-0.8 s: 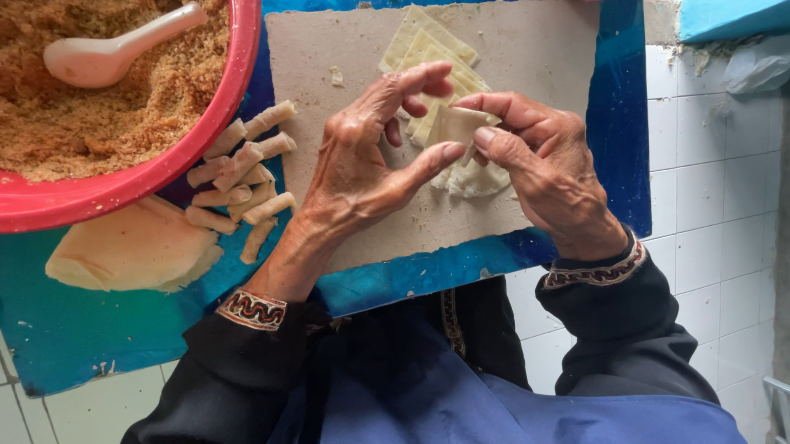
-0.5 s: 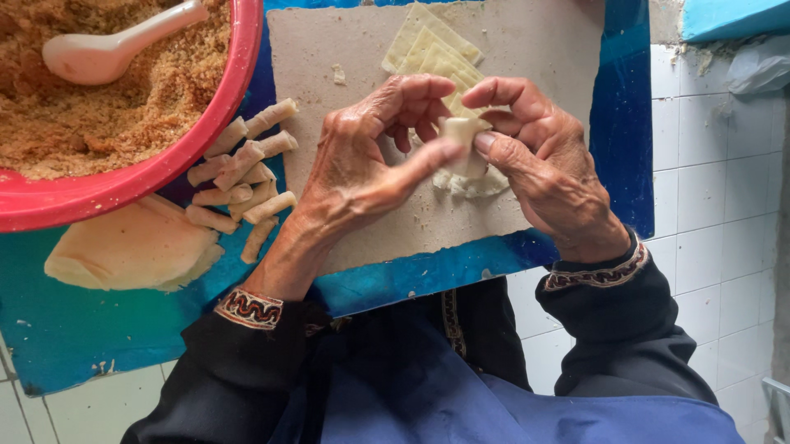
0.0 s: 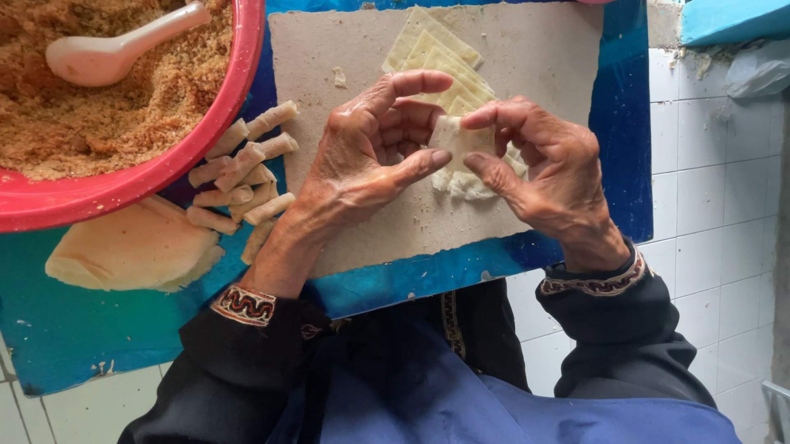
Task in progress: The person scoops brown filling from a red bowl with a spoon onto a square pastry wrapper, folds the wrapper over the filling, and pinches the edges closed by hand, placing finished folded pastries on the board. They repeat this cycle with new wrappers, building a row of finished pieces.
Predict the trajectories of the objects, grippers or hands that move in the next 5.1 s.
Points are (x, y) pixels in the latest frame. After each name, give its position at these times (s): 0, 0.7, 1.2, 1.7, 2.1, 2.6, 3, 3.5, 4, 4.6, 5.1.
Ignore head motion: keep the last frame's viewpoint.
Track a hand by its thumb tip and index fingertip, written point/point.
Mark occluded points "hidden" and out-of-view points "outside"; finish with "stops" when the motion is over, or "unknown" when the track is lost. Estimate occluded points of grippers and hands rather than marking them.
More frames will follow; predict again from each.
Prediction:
thin pale square pastry wrapper: (462, 142) (453, 133) (447, 134) (453, 136) (450, 130) (451, 133) (454, 145) (457, 128) (460, 126) (458, 127) (464, 125)
left hand: (451, 164)/(446, 81) (449, 155)/(449, 86) (450, 150)/(444, 72) (443, 147)/(448, 82) (449, 145)/(447, 75) (449, 146)/(452, 84) (452, 146)/(458, 90) (442, 144)/(454, 93) (447, 143)/(456, 99) (450, 128)/(446, 111) (427, 107)/(425, 110)
right hand: (472, 160)/(473, 128) (475, 135)/(475, 123) (446, 146)/(460, 126) (465, 136)/(470, 131) (455, 143)/(465, 127) (462, 136)/(466, 131) (465, 129)/(468, 134) (483, 122)/(474, 125) (459, 133)/(473, 120) (471, 125)/(477, 117) (505, 86)/(493, 82)

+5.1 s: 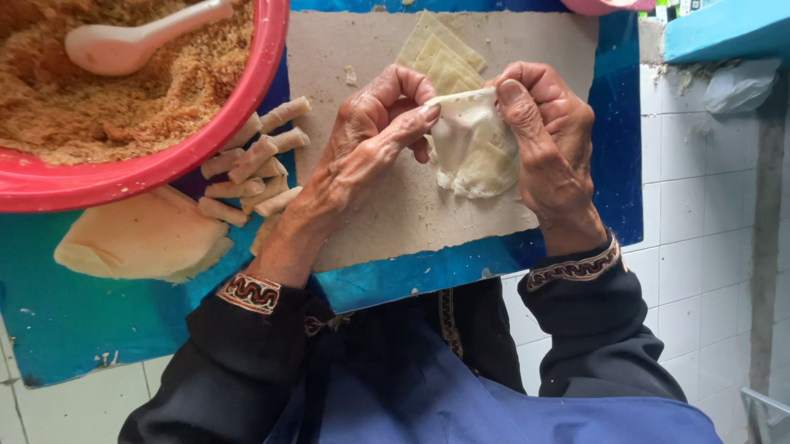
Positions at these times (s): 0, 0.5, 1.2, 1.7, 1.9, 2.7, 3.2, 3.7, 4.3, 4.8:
thin pale square pastry wrapper: (469, 125) (480, 116) (470, 159) (472, 166) (525, 123) (482, 183) (488, 175) (495, 170) stops
left hand: (435, 106)/(432, 109) (447, 118)/(448, 116) (470, 141)/(464, 134) (464, 137)/(462, 132) (462, 139)/(455, 120) (454, 181)/(461, 133) (459, 181)/(462, 132) (462, 170)/(460, 135) (341, 296)/(303, 296) outside
right hand: (508, 89)/(497, 85) (503, 128)/(485, 113) (484, 169)/(485, 137) (501, 166)/(488, 150) (544, 135)/(545, 120) (486, 202)/(489, 200) (479, 220)/(497, 195) (490, 211)/(512, 177) (500, 205)/(516, 173) (522, 179)/(533, 164)

